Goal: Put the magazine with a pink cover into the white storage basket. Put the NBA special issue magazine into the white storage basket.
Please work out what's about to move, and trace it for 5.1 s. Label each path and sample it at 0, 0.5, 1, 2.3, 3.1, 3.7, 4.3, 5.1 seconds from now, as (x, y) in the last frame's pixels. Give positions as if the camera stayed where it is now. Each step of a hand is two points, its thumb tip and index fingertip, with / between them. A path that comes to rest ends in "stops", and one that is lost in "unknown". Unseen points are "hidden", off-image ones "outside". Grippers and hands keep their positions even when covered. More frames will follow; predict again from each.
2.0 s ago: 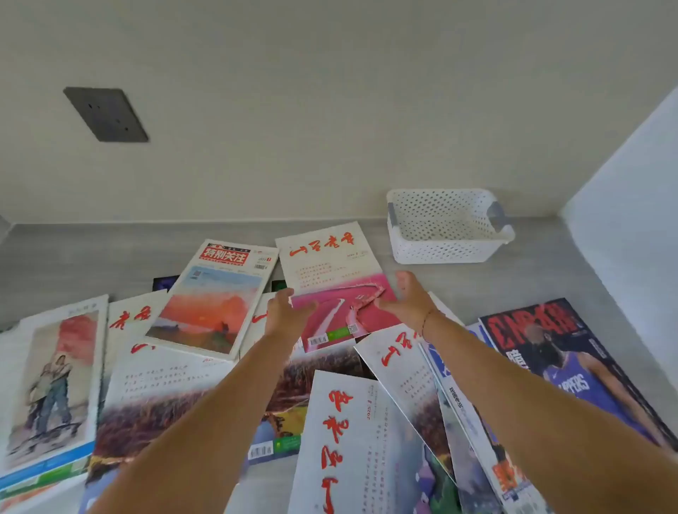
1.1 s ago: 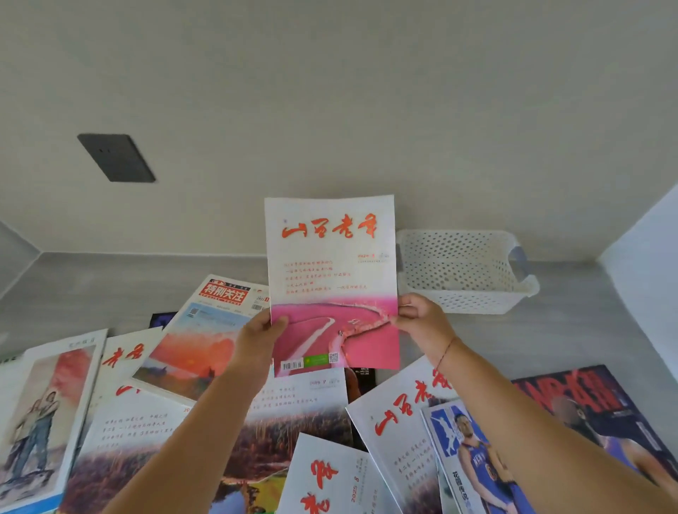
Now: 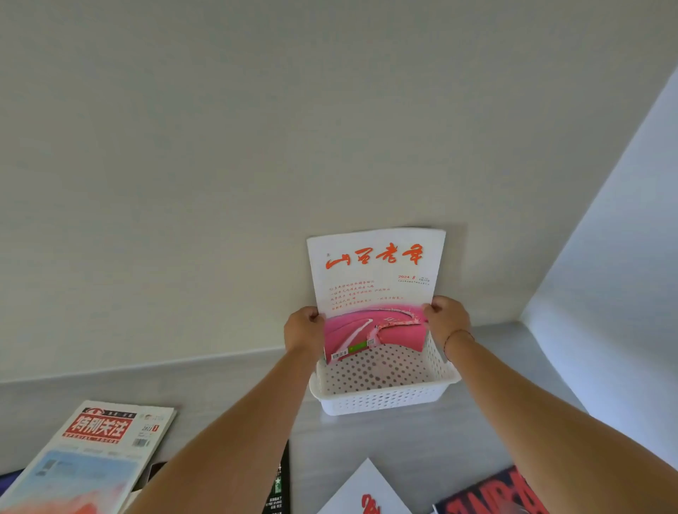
dark NBA magazine with Clippers player: (498, 498) (498, 498) (498, 498) outside (459, 480) (386, 296) (381, 311) (377, 305)
left hand: (317, 316)/(327, 323) (318, 307)/(319, 307) (316, 310)/(316, 306) outside (388, 491)/(402, 486) (329, 300)/(338, 294) (324, 311)/(329, 310) (319, 320)/(329, 318)
right hand: (427, 305)/(424, 317) (430, 301)/(424, 316) (430, 303)/(423, 300) outside (531, 457)/(520, 454) (449, 297)/(446, 303) (437, 307)/(433, 313) (429, 307)/(423, 310)

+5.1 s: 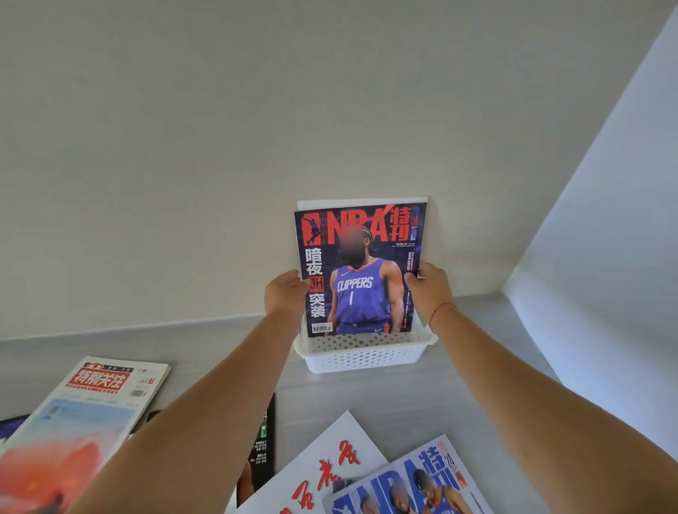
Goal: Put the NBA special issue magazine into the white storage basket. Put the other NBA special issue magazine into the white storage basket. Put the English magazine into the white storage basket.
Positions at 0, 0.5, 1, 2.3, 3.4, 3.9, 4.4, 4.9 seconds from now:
white and blue NBA magazine with three Knicks players: (411, 488) (411, 488) outside (359, 248) (360, 273) (363, 215) stops
English magazine with woman on cover: hidden outside outside outside outside outside outside (388, 498)
left hand: (304, 284)/(313, 283) (298, 479)/(297, 461) outside (296, 264)/(306, 249) (301, 280)/(307, 272) (298, 434)/(299, 416) outside (319, 451)/(335, 463)
right hand: (411, 275)/(405, 278) (463, 459)/(454, 450) outside (427, 262)/(417, 257) (415, 283)/(407, 296) (438, 443)/(434, 439) outside (454, 508)/outside

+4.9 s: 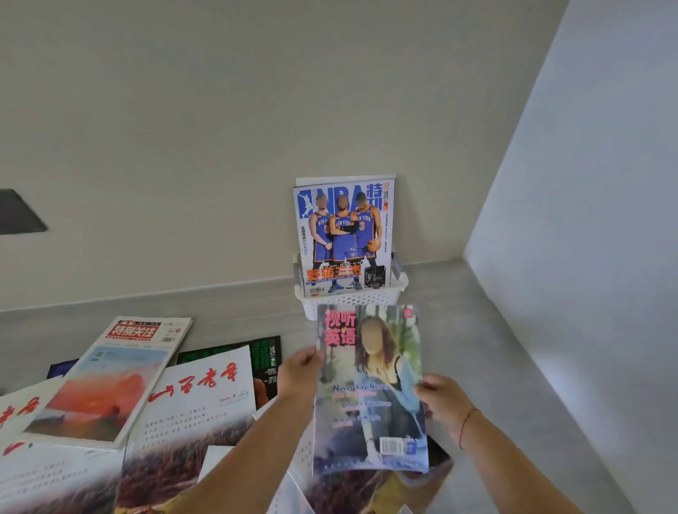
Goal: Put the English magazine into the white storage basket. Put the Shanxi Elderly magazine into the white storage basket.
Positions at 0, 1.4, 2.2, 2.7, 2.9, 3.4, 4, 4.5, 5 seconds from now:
English magazine with woman on cover: (370, 387) (341, 247) (342, 243) (342, 243) (342, 243) (342, 243) hidden hidden hidden
Shanxi Elderly magazine with autumn forest cover: (366, 485) (366, 485) (366, 485) (348, 445) (347, 464) (345, 429) (354, 217) (347, 232) (347, 239)
left hand: (319, 354)/(331, 357) (297, 247)/(301, 245) (271, 309)/(272, 298) (274, 458)/(281, 454) (279, 475)/(286, 471) (297, 417)/(308, 413) (304, 232)/(311, 234) (301, 248)/(309, 246) (301, 247)/(301, 245)
right hand: (417, 392)/(416, 398) (379, 241)/(377, 241) (381, 299)/(380, 294) (393, 408)/(391, 402) (395, 433)/(397, 424) (395, 444)/(387, 440) (398, 237)/(398, 236) (389, 246)/(384, 246) (386, 249)/(384, 257)

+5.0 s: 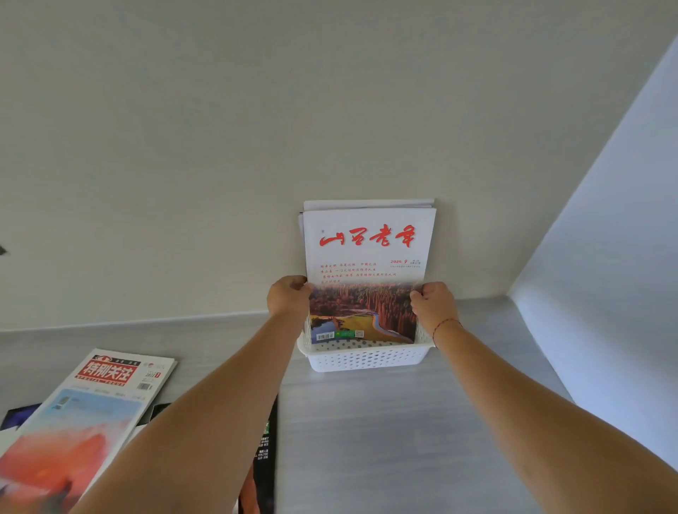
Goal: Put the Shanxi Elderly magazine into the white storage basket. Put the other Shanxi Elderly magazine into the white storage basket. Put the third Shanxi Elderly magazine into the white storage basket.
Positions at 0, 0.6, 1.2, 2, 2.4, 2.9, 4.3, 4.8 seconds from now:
Shanxi Elderly magazine with green garden cover: outside outside outside outside (348, 335) (375, 253) (364, 279) (364, 279)
left hand: (308, 284)/(309, 280) (201, 464)/(211, 452) outside outside (271, 353)/(278, 347) (315, 279)/(312, 271) (139, 458)/(146, 441) outside
right hand: (414, 291)/(412, 302) (341, 477)/(343, 461) outside (358, 505)/outside (418, 360)/(406, 370) (434, 276)/(423, 274) (275, 464)/(265, 474) outside/(214, 510)

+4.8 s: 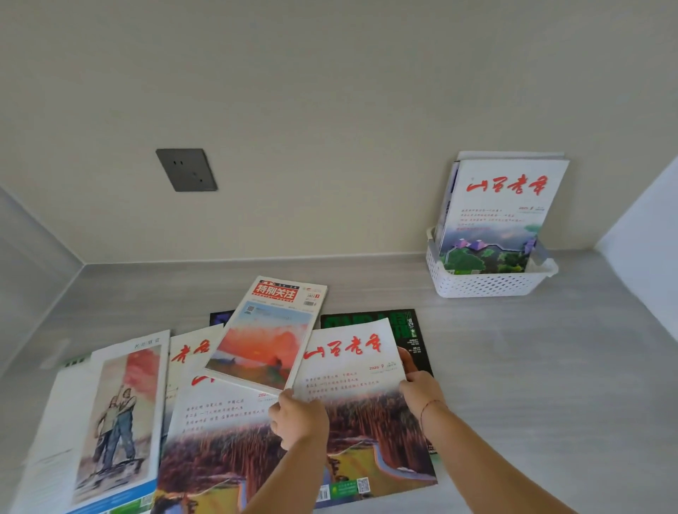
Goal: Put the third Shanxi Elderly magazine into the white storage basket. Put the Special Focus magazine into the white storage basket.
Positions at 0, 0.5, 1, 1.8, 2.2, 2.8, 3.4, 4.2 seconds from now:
Shanxi Elderly magazine with autumn forest cover: (360, 408) (380, 401) (402, 400) (461, 259) (487, 209) (469, 233) (515, 216) (515, 216)
left hand: (305, 404)/(289, 392) (320, 401)/(321, 403) (345, 396)/(328, 395) (435, 253)/(430, 252) (467, 203)/(462, 200) (444, 227)/(439, 228) (258, 303)/(253, 306) (224, 333)/(232, 328)
right hand: (403, 382)/(392, 381) (417, 382)/(422, 383) (448, 387)/(439, 383) (525, 261)/(519, 254) (556, 205)/(550, 200) (543, 231)/(547, 232) (361, 311)/(362, 314) (307, 343)/(305, 334)

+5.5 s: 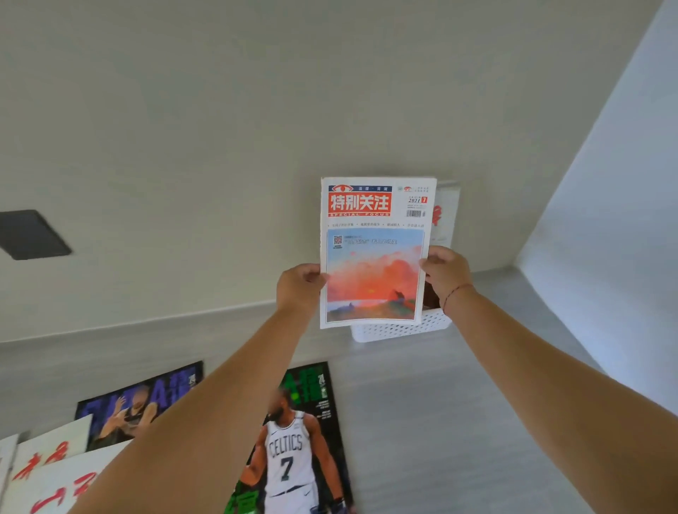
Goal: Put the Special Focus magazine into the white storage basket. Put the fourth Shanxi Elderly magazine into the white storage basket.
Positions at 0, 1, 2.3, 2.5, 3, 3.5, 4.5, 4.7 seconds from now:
Special Focus magazine with red and blue cover: (375, 252) (381, 275) (439, 248) stops
Shanxi Elderly magazine with autumn forest cover: (69, 482) (69, 482) (69, 482) (69, 482) (69, 482) outside (308, 309) (363, 263)
left hand: (325, 276)/(329, 270) (349, 280)/(348, 279) (143, 422)/(151, 418) (70, 488)/(74, 473) outside outside (230, 332)/(239, 328) (299, 280)/(302, 274)
right hand: (422, 262)/(415, 253) (436, 268)/(429, 263) (244, 413)/(248, 401) (176, 462)/(180, 446) (67, 508)/(91, 481) (126, 482)/(153, 463) (345, 314)/(345, 314) (409, 269)/(408, 267)

